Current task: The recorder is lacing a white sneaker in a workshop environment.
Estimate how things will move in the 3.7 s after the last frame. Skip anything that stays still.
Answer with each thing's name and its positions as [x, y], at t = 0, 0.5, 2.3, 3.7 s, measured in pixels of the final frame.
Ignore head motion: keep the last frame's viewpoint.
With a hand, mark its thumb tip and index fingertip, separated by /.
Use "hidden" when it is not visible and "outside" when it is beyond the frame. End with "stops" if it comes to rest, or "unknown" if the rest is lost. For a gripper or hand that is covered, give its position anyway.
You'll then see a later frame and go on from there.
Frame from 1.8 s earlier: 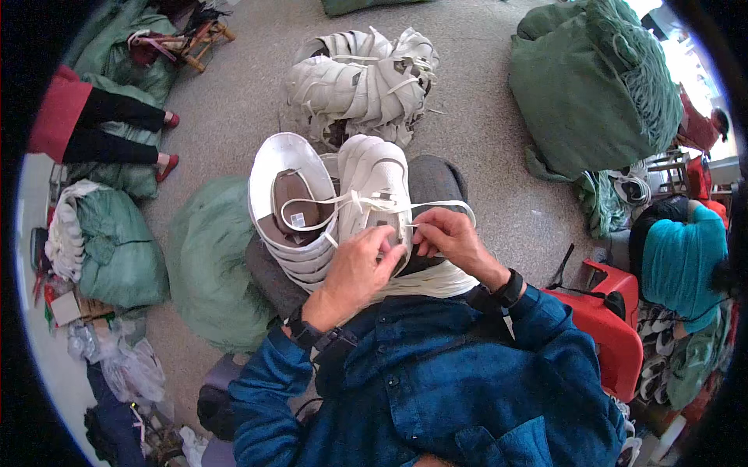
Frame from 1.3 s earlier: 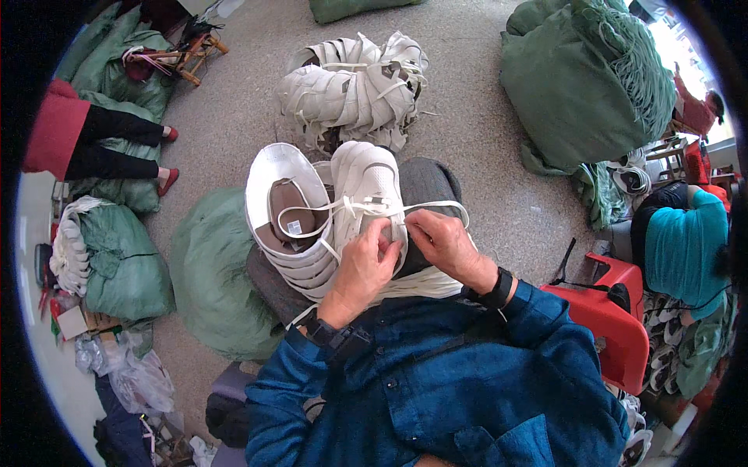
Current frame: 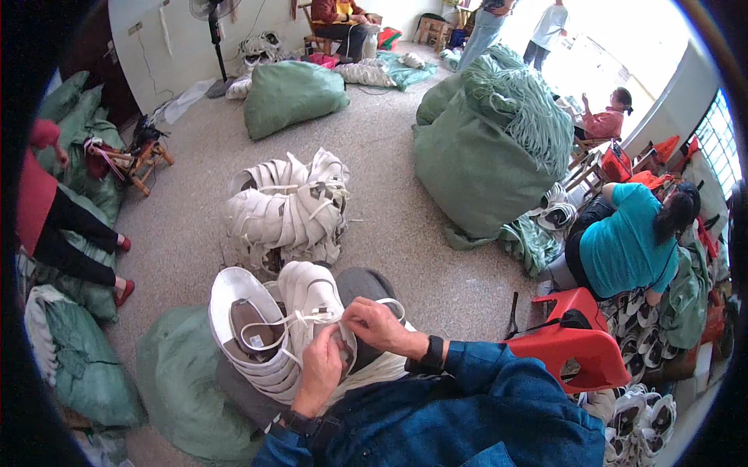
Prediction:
left hand: [331, 336]/[337, 327] [337, 331]/[335, 329] [303, 351]/[306, 344] [344, 356]/[333, 345]
right hand: [347, 324]/[348, 319] [347, 337]/[347, 324] [349, 335]/[356, 327] [344, 299]/[331, 292]

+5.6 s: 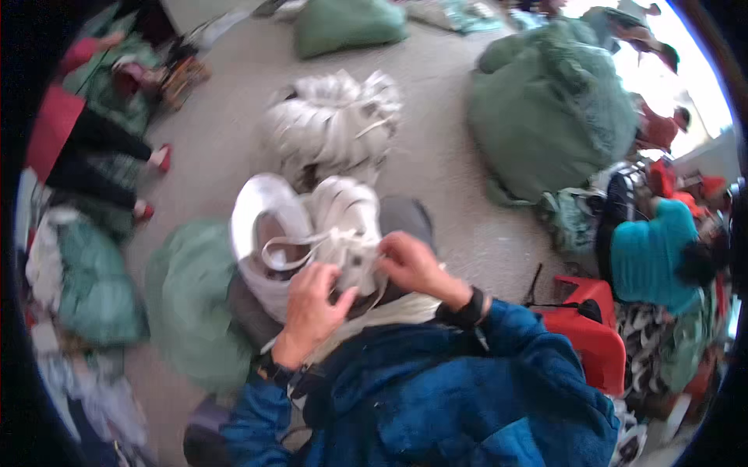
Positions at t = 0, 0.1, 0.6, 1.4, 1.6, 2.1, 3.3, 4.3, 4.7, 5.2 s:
white shoelace: [348, 239] [337, 244] [332, 239] [359, 251] [356, 249] [360, 256] [357, 254] [361, 255] [369, 255] [371, 256]
left hand: [348, 294]/[339, 281] [338, 272]/[326, 250] [326, 253]/[323, 249] [336, 258]/[329, 256] [333, 240]/[328, 239] [345, 252]/[338, 251] [339, 310]/[335, 292] [357, 266]/[361, 256] [365, 264]/[369, 256] [365, 268]/[373, 263]
right hand: [382, 259]/[386, 248] [364, 266]/[367, 257] [336, 260]/[341, 251] [470, 263]/[475, 259] [421, 249]/[419, 240] [383, 269]/[397, 269] [379, 269]/[383, 257] [385, 289]/[387, 284] [386, 280]/[392, 281] [389, 278]/[397, 301]

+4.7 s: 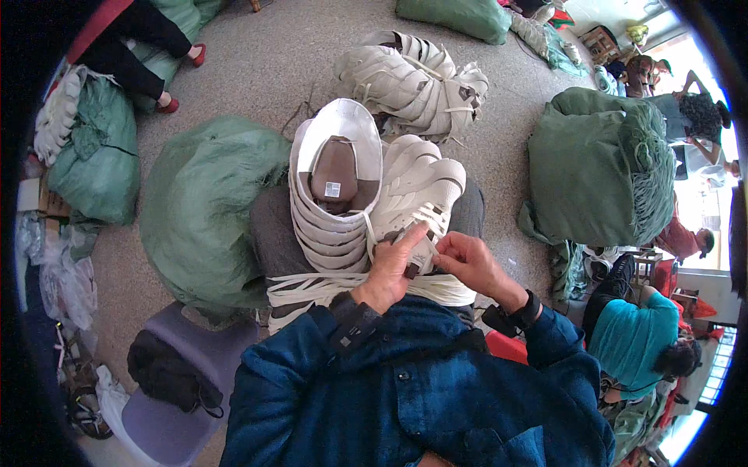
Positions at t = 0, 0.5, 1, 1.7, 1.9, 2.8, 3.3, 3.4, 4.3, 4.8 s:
white shoelace: [429, 223] [430, 225] [427, 222] [415, 218] [408, 210] [427, 220] [414, 210] [414, 210] [393, 201] [402, 208]
left hand: [422, 230]/[424, 224] [419, 233]/[426, 232] [420, 235]/[427, 229] [413, 213]/[422, 217] [415, 220]/[423, 221] [418, 236]/[421, 227] [422, 234]/[424, 222] [422, 234]/[424, 222] [399, 231]/[402, 222] [399, 230]/[406, 225]
right hand: [437, 254]/[439, 257] [440, 252]/[434, 277] [431, 255]/[432, 263] [409, 170]/[391, 182] [425, 213]/[428, 220] [496, 217]/[493, 219] [430, 226]/[431, 223] [430, 225]/[431, 221] [405, 232]/[407, 223] [412, 237]/[424, 233]

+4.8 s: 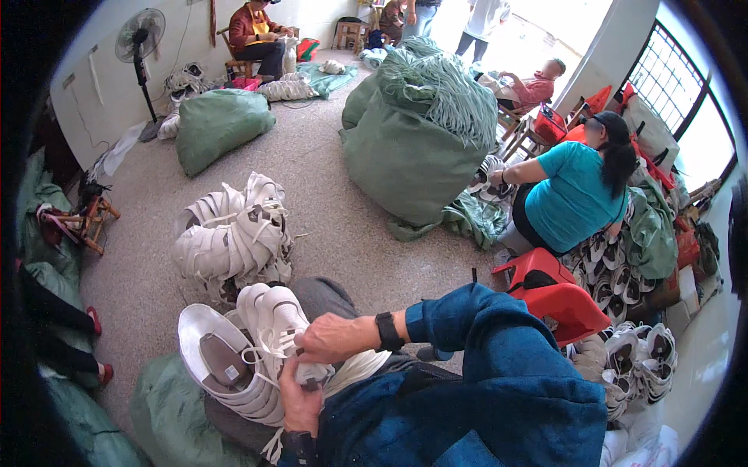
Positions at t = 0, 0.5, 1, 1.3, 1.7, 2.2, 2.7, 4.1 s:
white shoelace: [280, 343] [295, 351] [314, 343] [311, 346] [304, 345] [313, 347] [319, 335] [328, 329]
left hand: [295, 357]/[298, 348] [292, 363]/[295, 351] [295, 359]/[296, 347] [298, 353]/[301, 345] [317, 387]/[334, 390] [308, 397]/[308, 393] [305, 383]/[302, 370] [296, 365]/[302, 355]
right hand: [304, 355]/[311, 343] [363, 318]/[371, 315] [348, 323]/[349, 320] [330, 346]/[342, 349] [313, 334]/[318, 352] [358, 322]/[359, 319] [378, 258]/[379, 257] [445, 203]/[438, 214]

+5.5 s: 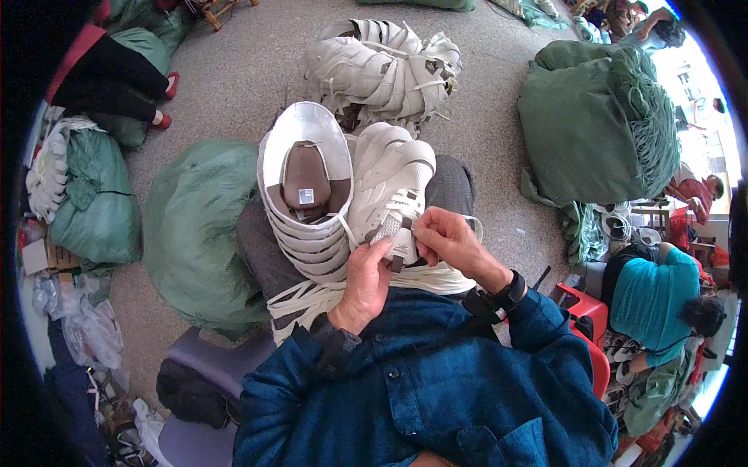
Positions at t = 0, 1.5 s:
left hand: [386, 237]/[398, 230] [406, 261]/[404, 248]
right hand: [417, 228]/[418, 234] [363, 144]/[367, 149]

